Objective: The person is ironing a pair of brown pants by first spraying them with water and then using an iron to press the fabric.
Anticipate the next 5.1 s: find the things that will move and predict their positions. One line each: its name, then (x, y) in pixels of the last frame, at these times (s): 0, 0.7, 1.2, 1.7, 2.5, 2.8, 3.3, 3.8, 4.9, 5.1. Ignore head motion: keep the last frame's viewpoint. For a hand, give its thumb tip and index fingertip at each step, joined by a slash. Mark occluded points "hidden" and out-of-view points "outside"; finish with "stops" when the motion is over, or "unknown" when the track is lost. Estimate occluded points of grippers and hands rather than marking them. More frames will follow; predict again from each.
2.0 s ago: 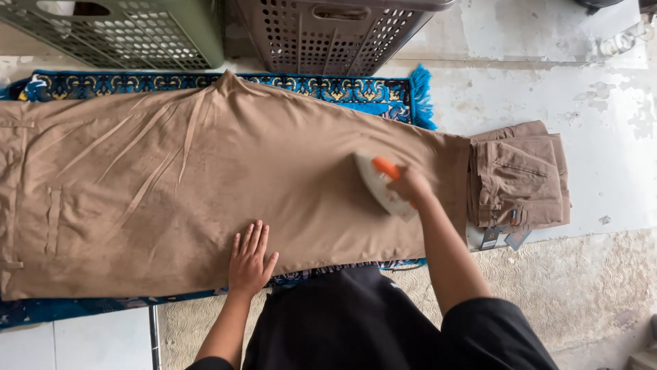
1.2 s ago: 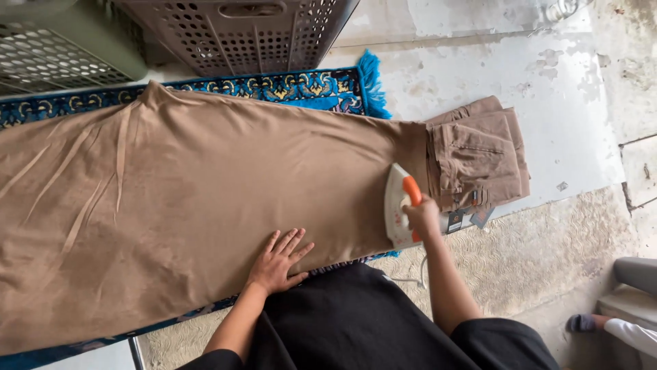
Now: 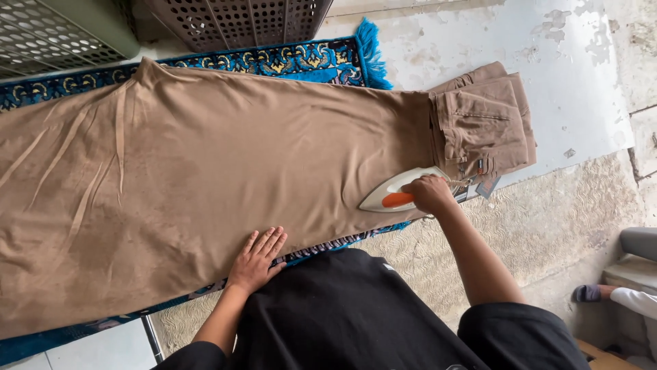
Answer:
white iron with orange handle: (404, 192) (368, 212) (413, 206) (424, 169) (386, 202) (364, 211) (406, 197) (405, 192) (400, 211) (396, 214)
left hand: (286, 265)/(286, 235) (282, 265)/(280, 236) (310, 268)/(300, 237) (366, 253)/(367, 226) (313, 252)/(320, 256) (318, 248)/(319, 251) (365, 243)/(361, 244) (396, 233)/(393, 234) (309, 245)/(312, 248) (304, 248)/(302, 252)
right hand: (415, 195)/(406, 194) (381, 216)/(373, 211) (426, 211)/(421, 207) (436, 174)/(434, 160) (401, 205)/(393, 199) (378, 213)/(369, 205) (420, 198)/(413, 188) (421, 196)/(413, 184) (413, 212)/(409, 209) (410, 216)/(405, 213)

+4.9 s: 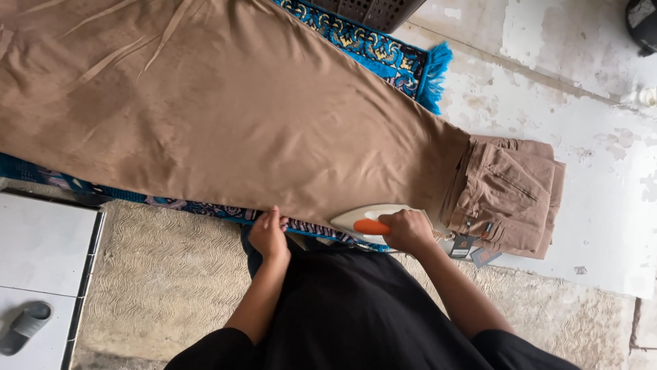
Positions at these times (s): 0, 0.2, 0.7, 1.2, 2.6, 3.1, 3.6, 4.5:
white iron with orange handle: (377, 224) (372, 225) (341, 222) (326, 220) (330, 230) (319, 222) (367, 234) (390, 230)
left hand: (275, 207)/(276, 212) (269, 207)/(266, 211) (244, 203)/(243, 207) (244, 204)/(245, 209) (243, 207)/(242, 211) (243, 207)/(242, 210) (244, 206)/(241, 210) (320, 213)/(310, 183)
right hand: (388, 231)/(386, 228) (383, 233)/(380, 229) (350, 230)/(349, 225) (336, 227)/(332, 221) (339, 238)/(337, 232) (329, 229)/(326, 222) (378, 245)/(379, 236) (400, 243)/(398, 233)

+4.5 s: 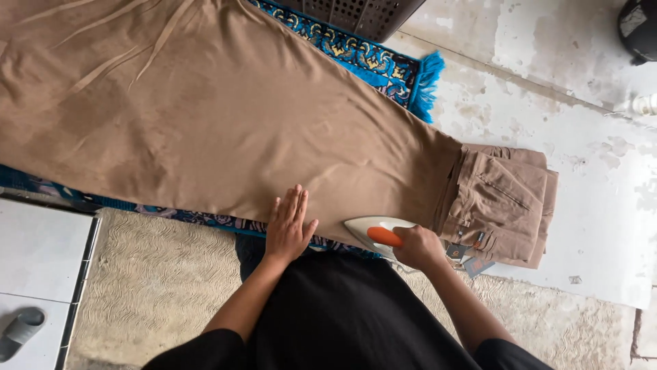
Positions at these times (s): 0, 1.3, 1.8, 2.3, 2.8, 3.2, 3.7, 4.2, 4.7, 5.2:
white iron with orange handle: (387, 235) (382, 260) (375, 268) (365, 275) (356, 270) (353, 267) (400, 264) (367, 176) (379, 189) (377, 150)
left hand: (316, 219)/(306, 190) (292, 217)/(274, 190) (292, 217)/(275, 190) (292, 217)/(277, 190) (292, 217)/(277, 189) (290, 217)/(277, 190) (308, 229)/(306, 199) (285, 208)/(275, 180) (284, 198)/(274, 169) (282, 199)/(276, 168)
right hand: (398, 248)/(395, 238) (390, 271)/(389, 263) (379, 283)/(378, 269) (365, 291)/(368, 280) (355, 286)/(359, 274) (354, 281)/(356, 271) (401, 281)/(411, 272) (370, 175)/(382, 164) (390, 201)/(387, 184) (384, 160)/(382, 137)

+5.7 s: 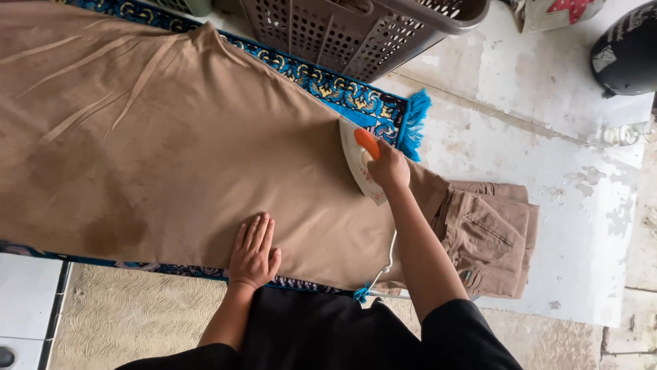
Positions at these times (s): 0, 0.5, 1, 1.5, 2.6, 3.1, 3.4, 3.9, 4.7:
white iron with orange handle: (365, 159) (414, 204) (419, 210) (422, 216) (414, 213) (398, 234) (419, 206) (387, 205) (415, 235)
right hand: (367, 166)/(375, 146) (418, 204)/(426, 197) (424, 205)/(435, 207) (429, 200)/(439, 209) (413, 204)/(422, 205) (402, 243)/(406, 234) (425, 205)/(430, 196) (387, 212)/(399, 198) (417, 235)/(428, 228)

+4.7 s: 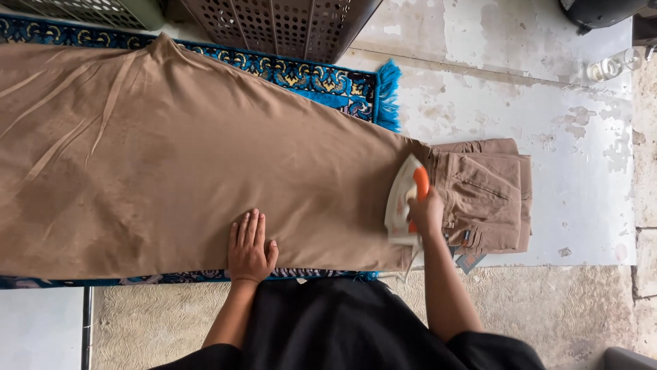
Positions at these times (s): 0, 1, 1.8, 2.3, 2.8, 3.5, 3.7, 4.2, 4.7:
white iron with orange handle: (409, 200) (403, 177) (404, 187) (394, 221) (374, 240) (383, 223) (384, 222) (387, 215) (386, 223)
left hand: (273, 240)/(264, 213) (325, 249)/(330, 221) (326, 248)/(329, 219) (326, 248)/(330, 219) (327, 247)/(327, 215) stops
right hand: (410, 200)/(420, 191) (409, 174)/(414, 167) (406, 184)/(415, 177) (394, 228)/(400, 219) (381, 253)/(385, 236) (389, 227)/(392, 222) (388, 228)/(392, 219) (391, 220)/(394, 210) (388, 230)/(394, 221)

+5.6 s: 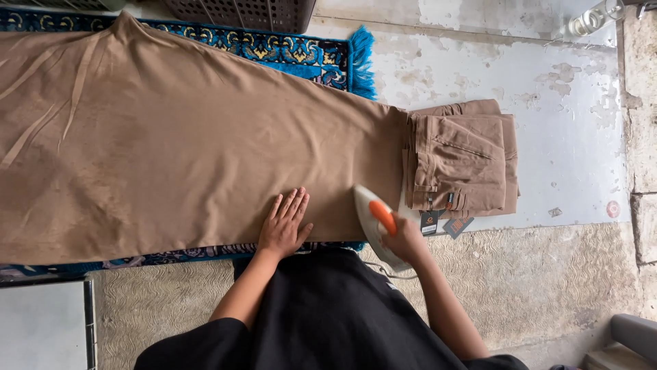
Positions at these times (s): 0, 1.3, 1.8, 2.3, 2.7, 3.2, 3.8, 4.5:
white iron with orange handle: (382, 226) (395, 227) (372, 186) (379, 192) (382, 189) (388, 162) (388, 167) (387, 183)
left hand: (312, 227)/(308, 195) (309, 224)/(303, 194) (308, 222)/(304, 193) (330, 237)/(333, 202) (332, 238)/(342, 204) (331, 237)/(338, 203) stops
right hand: (382, 237)/(386, 218) (392, 238)/(396, 234) (372, 184)/(383, 178) (380, 192)/(389, 186) (384, 194)/(390, 186) (390, 160)/(396, 155) (388, 165)/(396, 160) (391, 184)/(396, 179)

